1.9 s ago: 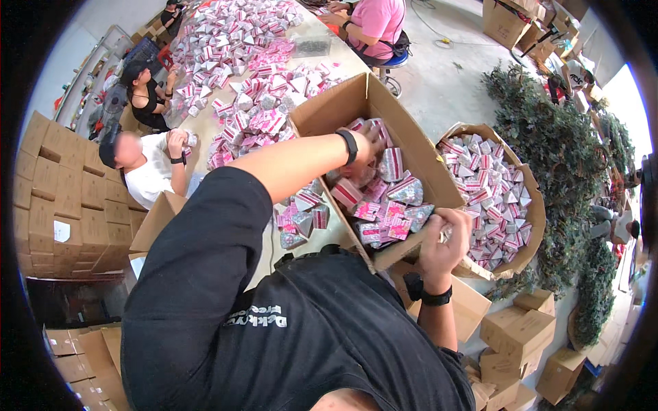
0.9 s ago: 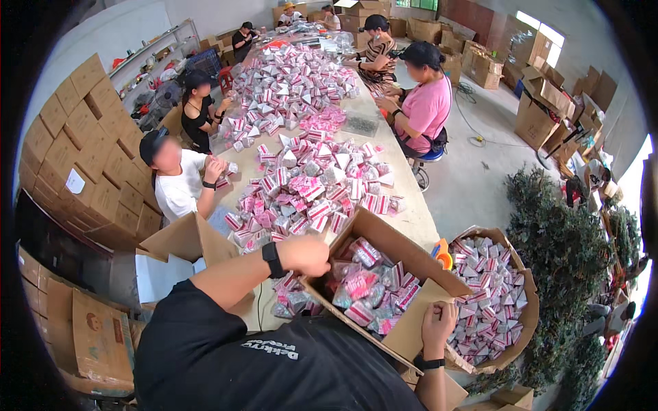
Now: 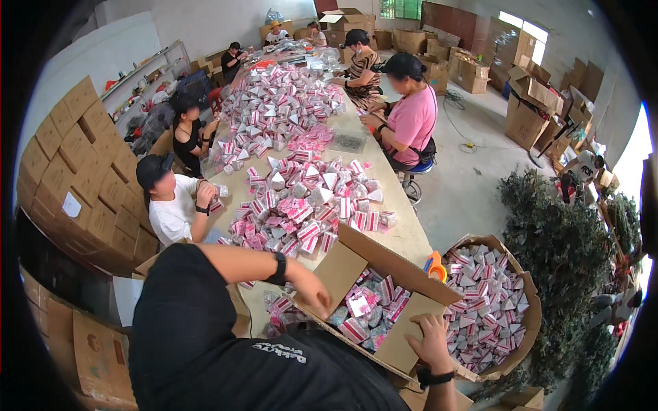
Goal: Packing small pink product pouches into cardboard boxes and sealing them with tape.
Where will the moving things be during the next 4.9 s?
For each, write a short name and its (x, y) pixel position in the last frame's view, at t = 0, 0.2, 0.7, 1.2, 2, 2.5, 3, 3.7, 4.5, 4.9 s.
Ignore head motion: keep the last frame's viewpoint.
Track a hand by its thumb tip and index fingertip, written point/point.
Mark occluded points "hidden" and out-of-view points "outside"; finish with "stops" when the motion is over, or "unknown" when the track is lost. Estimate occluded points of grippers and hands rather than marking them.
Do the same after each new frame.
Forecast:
filled cardboard box: (375, 303) (376, 303) (380, 300) (381, 296) (378, 290) (377, 285) (375, 291) (365, 289) (372, 289) (363, 310)
left hand: (323, 320)/(317, 316) (303, 328)/(310, 317) (335, 290)/(313, 266) (335, 288)/(317, 276) (331, 282)/(323, 278) (389, 247)/(375, 227) (366, 306)/(351, 277) (329, 265)/(315, 257) (332, 278)/(310, 265) (327, 287)/(308, 269)
right hand: (409, 334)/(415, 324) (407, 358)/(411, 344) (415, 344)/(434, 327) (421, 330)/(431, 314) (426, 319)/(433, 311) (423, 315)/(429, 306) (428, 306)/(432, 299) (429, 308)/(441, 287) (435, 289)/(442, 282) (424, 324)/(430, 321)

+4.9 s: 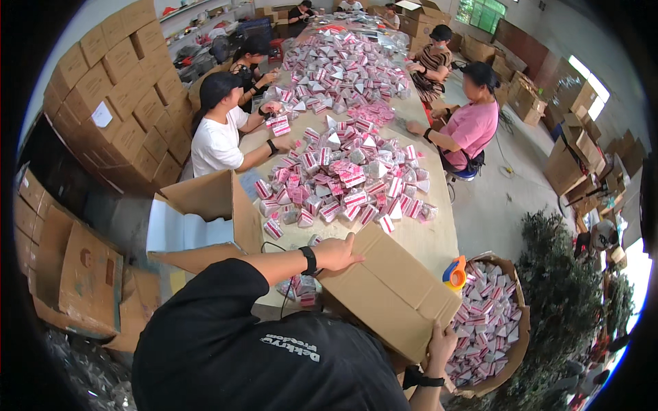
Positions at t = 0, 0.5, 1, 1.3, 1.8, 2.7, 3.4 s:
filled cardboard box: (389, 290) (391, 281) (386, 281) (385, 285) (392, 289) (400, 274) (404, 276)
left hand: (363, 257)/(347, 235) (351, 237)/(348, 224) (341, 223)/(331, 209) (338, 237)/(332, 223) (337, 251)/(334, 240) (359, 251)/(354, 226) (348, 271)/(376, 234)
right hand: (438, 320)/(442, 319) (438, 304)/(446, 308) (436, 310)/(440, 303) (437, 305)/(440, 300) (449, 304)/(451, 296) (433, 289)/(453, 261) (434, 289)/(452, 260)

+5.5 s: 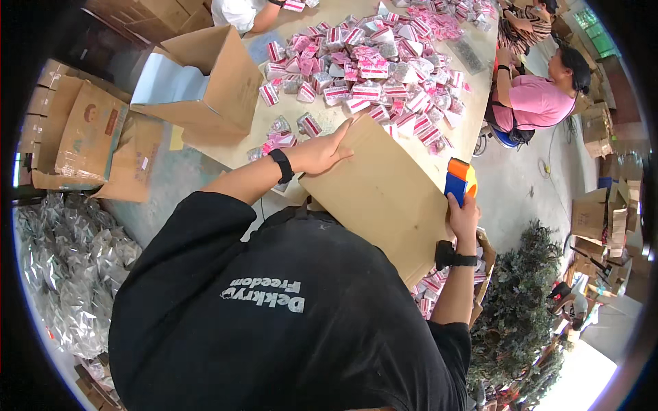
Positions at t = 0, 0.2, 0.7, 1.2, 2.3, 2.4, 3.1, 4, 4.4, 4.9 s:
filled cardboard box: (382, 195) (381, 194) (383, 191) (388, 197) (379, 200) (380, 201) (368, 193) (375, 185) (383, 189) (365, 190)
orange and blue tape dispenser: (460, 181) (456, 177) (402, 200) (380, 191) (440, 245) (450, 257) (436, 266) (416, 286) (365, 306) (384, 282)
left hand: (350, 152)/(349, 116) (346, 150)/(346, 119) (347, 150)/(350, 126) (354, 153)/(357, 160) (333, 148)/(332, 148) (334, 148)/(334, 148) (333, 140)/(325, 129) (436, 246)/(435, 251) (460, 205)/(456, 199) (432, 247)/(445, 222)
right hand: (450, 195)/(458, 200) (450, 194)/(461, 187) (403, 212)/(401, 206) (377, 201)/(392, 207) (433, 241)/(444, 249) (446, 258)/(456, 265) (429, 251)/(438, 256) (418, 297)/(408, 300) (377, 313)/(363, 317) (382, 282)/(379, 294)

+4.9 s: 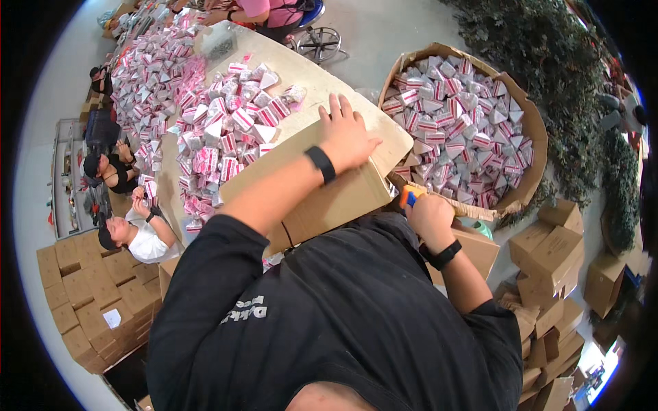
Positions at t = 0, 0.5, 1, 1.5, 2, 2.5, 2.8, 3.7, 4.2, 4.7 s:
filled cardboard box: (314, 190) (297, 167) (303, 160) (303, 160) (303, 160) (302, 159) (295, 163) (387, 338) (432, 384) (475, 368)
orange and blue tape dispenser: (413, 198) (427, 187) (310, 277) (313, 282) (359, 221) (384, 142) (386, 136) stops
left hand: (376, 142)/(354, 119) (375, 118)/(376, 109) (294, 250)/(309, 242) (222, 186)/(228, 187) (244, 174)/(250, 170) (303, 224)/(268, 198) (285, 240)/(258, 226) (241, 283)/(286, 253) (426, 366)/(448, 352) (474, 342)/(486, 329)
right hand: (406, 205)/(421, 211) (423, 188)/(441, 193) (333, 276)/(343, 264) (339, 266)/(356, 266) (365, 201)/(383, 206) (395, 109)/(395, 118) (348, 84)/(341, 93) outside/(432, 390) outside/(424, 408) (472, 401)/(472, 391)

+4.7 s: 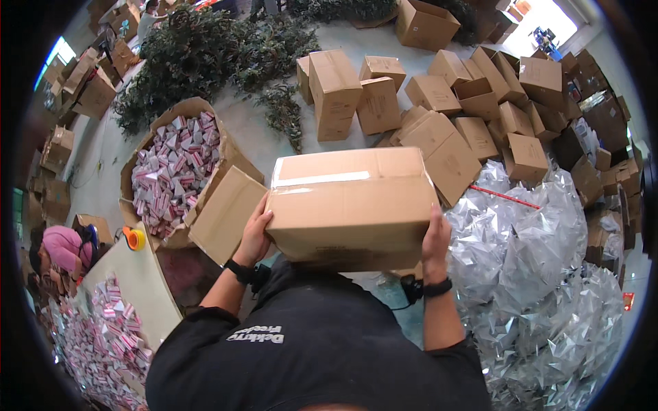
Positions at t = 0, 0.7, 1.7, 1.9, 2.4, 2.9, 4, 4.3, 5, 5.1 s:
filled cardboard box: (350, 206) (243, 206) hidden hidden hidden (238, 220) stops
empty open cardboard box: (476, 137) (476, 137) (476, 137) (476, 137) (476, 137) (476, 137) (472, 141) (494, 123) (418, 109) (395, 88)
left hand: (271, 211)/(277, 191) (287, 197)/(285, 202) (427, 140)/(419, 134) (427, 145)/(422, 130) (429, 147)/(423, 131) (433, 147)/(427, 133) (433, 147)/(429, 134) (427, 142)/(424, 128) (393, 100)/(393, 102) (368, 92)/(364, 92)
right hand: (436, 207)/(425, 206) (384, 176)/(385, 183) (469, 167)/(471, 172) (470, 162)/(472, 167) (464, 148)/(478, 144) (499, 138)/(500, 139) (477, 146)/(481, 148) (499, 139)/(502, 140) (448, 142)/(453, 142) (440, 146)/(442, 141)

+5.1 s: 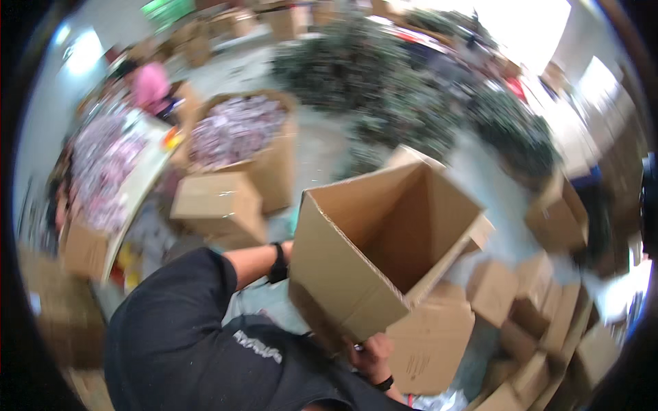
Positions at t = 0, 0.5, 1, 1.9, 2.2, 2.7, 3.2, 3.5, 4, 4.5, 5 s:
empty open cardboard box: (378, 247) (147, 181) (143, 160) (132, 168) stops
bunch of pink pouches: hidden (120, 218) (120, 218) (125, 215) (126, 216) (128, 220) (125, 218) (113, 216) (82, 197) (61, 161) (72, 138)
bunch of pink pouches: hidden hidden hidden (105, 168) (105, 168) (111, 174) (116, 170) (101, 167) (71, 131) (105, 143) (116, 144)
left hand: (334, 221)/(350, 220) (99, 237)/(109, 221) (112, 196)/(120, 195) (129, 229)/(128, 225) (129, 232)/(128, 226) (133, 230)/(134, 228) (131, 229)/(131, 229) (119, 225)/(119, 225) (82, 211)/(82, 210) (54, 173)/(53, 172) (75, 146)/(75, 143)
right hand: (346, 340)/(356, 339) (193, 246)/(192, 237) (160, 200)/(161, 196) (127, 119)/(131, 117) (102, 129)/(105, 125) (118, 173)/(117, 170) (121, 167)/(122, 166) (105, 157)/(109, 155) (81, 114)/(82, 116) (114, 133)/(114, 134) (128, 130)/(128, 130)

